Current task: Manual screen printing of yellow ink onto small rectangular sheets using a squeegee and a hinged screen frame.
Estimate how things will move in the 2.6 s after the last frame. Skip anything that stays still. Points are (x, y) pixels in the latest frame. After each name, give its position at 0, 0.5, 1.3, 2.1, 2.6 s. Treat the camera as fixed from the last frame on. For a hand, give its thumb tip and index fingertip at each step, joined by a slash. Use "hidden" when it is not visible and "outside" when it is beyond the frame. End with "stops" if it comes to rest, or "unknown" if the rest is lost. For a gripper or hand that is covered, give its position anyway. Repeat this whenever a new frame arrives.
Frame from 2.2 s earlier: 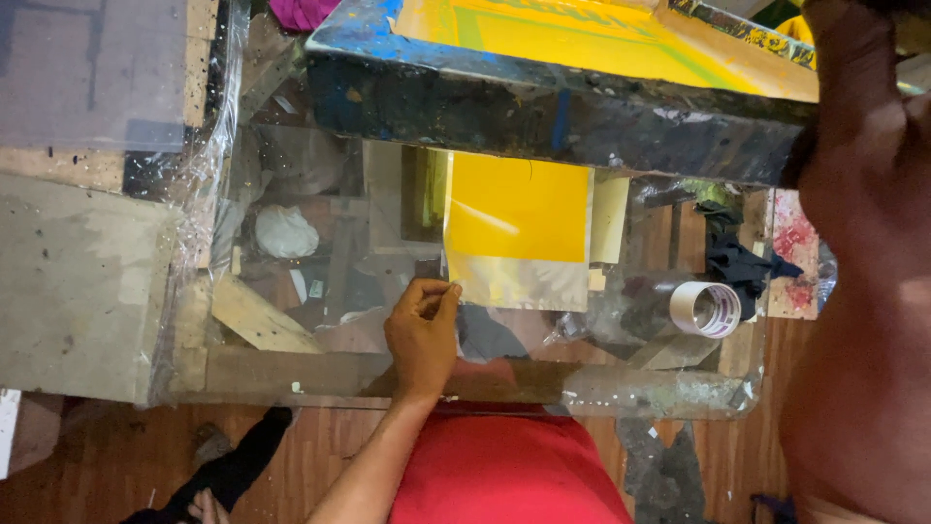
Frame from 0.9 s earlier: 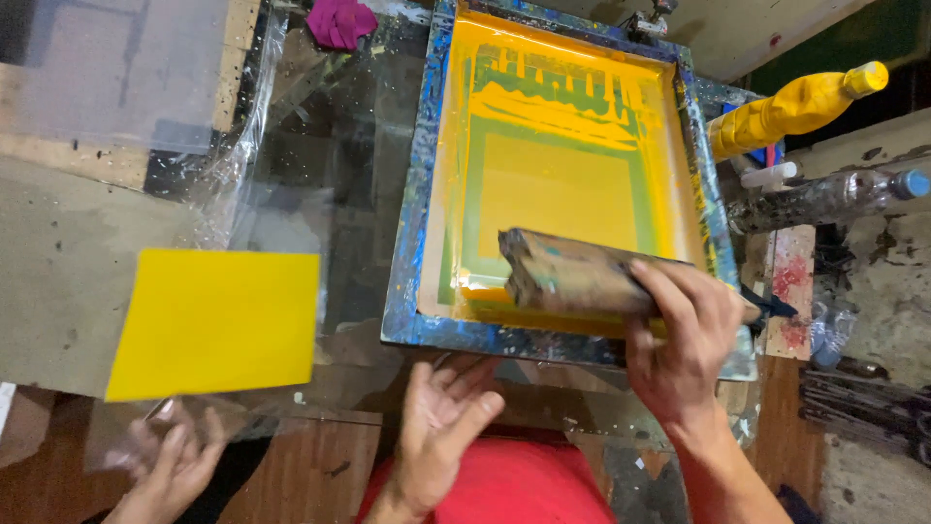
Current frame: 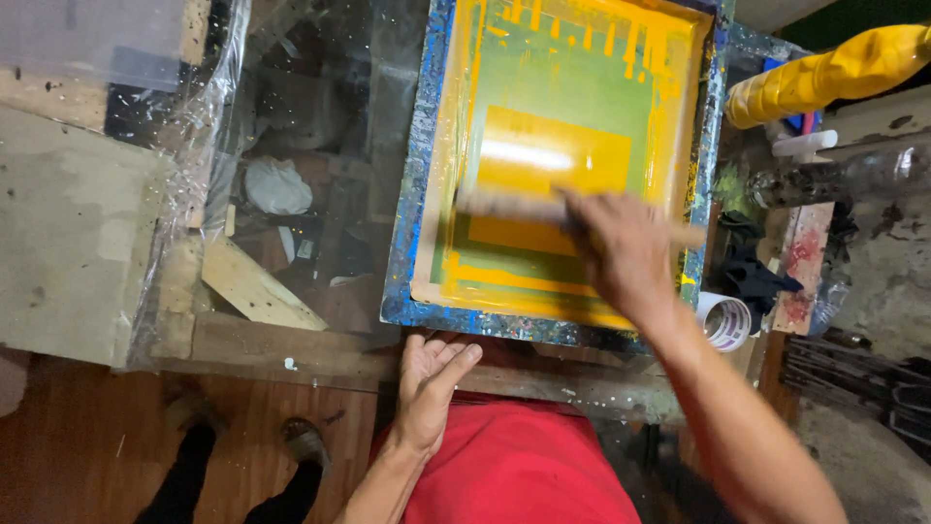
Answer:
wooden squeegee: (575, 226) (569, 295) (564, 231) (562, 200) (580, 56)
left hand: (473, 350)/(439, 351) (479, 353)/(452, 333) (452, 329)/(440, 328) (453, 325)/(441, 314) (453, 322)/(440, 320)
right hand: (571, 225)/(559, 192) (583, 319)/(557, 267) (569, 250)/(559, 197) (564, 235)/(550, 166) (567, 89)/(569, 13)

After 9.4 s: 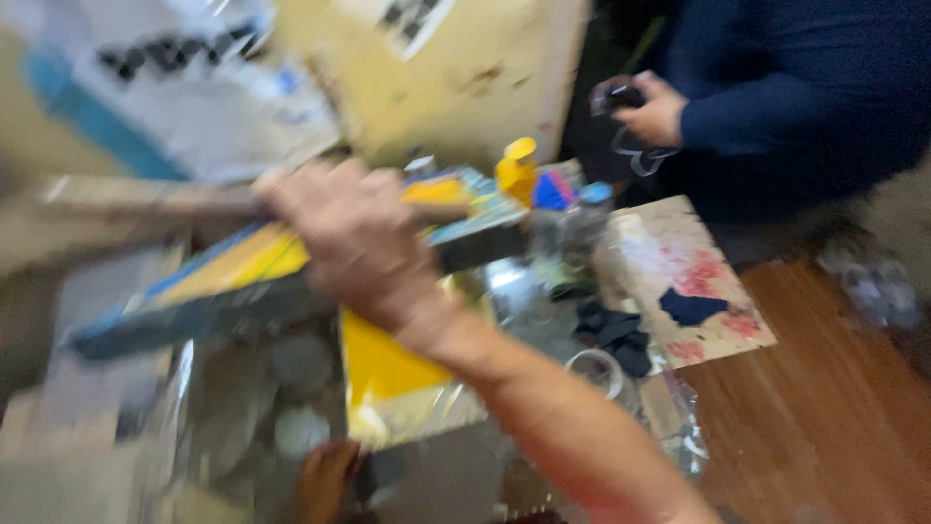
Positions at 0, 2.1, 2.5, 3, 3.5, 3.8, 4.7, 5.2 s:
blue screen printing frame with yellow ink: (298, 255) (249, 281) (280, 305) (386, 307) (384, 310) (369, 310) (334, 307) (326, 311)
wooden squeegee: (255, 207) hidden (322, 363) (333, 224) (330, 208) (340, 231) (349, 344) (363, 422)
clear plastic sheet with yellow print: (404, 364) (71, 512) stops
left hand: (353, 447)/(349, 446) outside (297, 502)/(285, 469) (364, 488)/(344, 505) (358, 494)/(337, 511) (344, 494)/(320, 515) (317, 492)/(292, 521) (313, 489)/(299, 488)
right hand: (307, 214)/(273, 192) (324, 272)/(308, 254) (342, 372)/(324, 347) (334, 227)/(319, 209) (329, 218)/(320, 203) (342, 244)/(328, 223) (345, 344)/(336, 330) (374, 436)/(349, 411)

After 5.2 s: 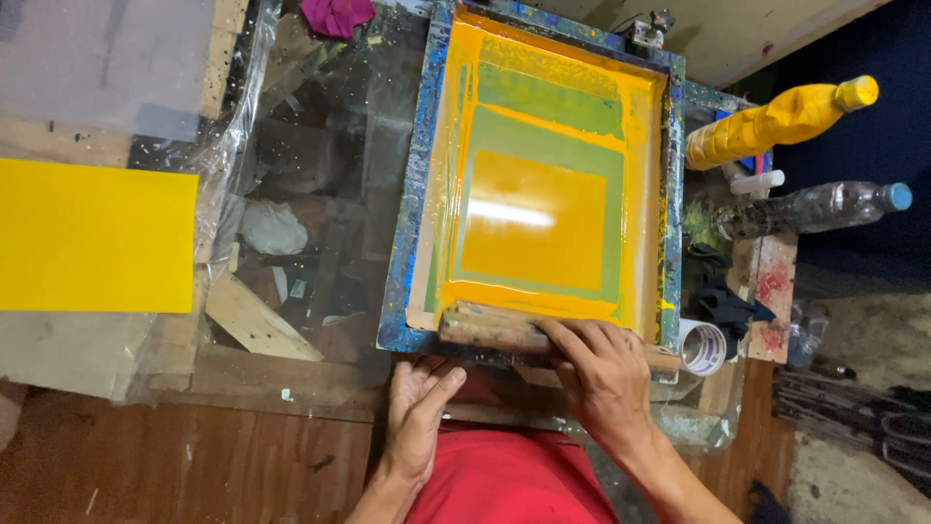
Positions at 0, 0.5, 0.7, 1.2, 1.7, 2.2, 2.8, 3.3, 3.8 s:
blue screen printing frame with yellow ink: (544, 189) (538, 189) (532, 190) (533, 186) (535, 189) (530, 174) (602, 139) (843, 108) (812, 95)
wooden squeegee: (553, 339) (556, 134) (555, 164) (537, 286) (542, 251) (550, 115) (712, 240) outside outside
clear plastic sheet with yellow print: (515, 311) (515, 311) (515, 311) (515, 311) (515, 311) (515, 311) (515, 311) (550, 259) (545, 250)
left hand: (460, 375)/(436, 363) (451, 367)/(431, 375) (436, 355)/(431, 370) (434, 352)/(424, 359) (436, 351)/(426, 343) (435, 349)/(426, 344) (495, 363)/(473, 302) (489, 321)/(455, 291) (482, 311)/(475, 303)
right hand: (558, 358)/(543, 320) (547, 148)/(551, 124) (553, 181)/(548, 146) (545, 306)/(520, 251) (542, 275)/(526, 219) (543, 149)/(539, 93) (743, 262)/(791, 230) outside outside

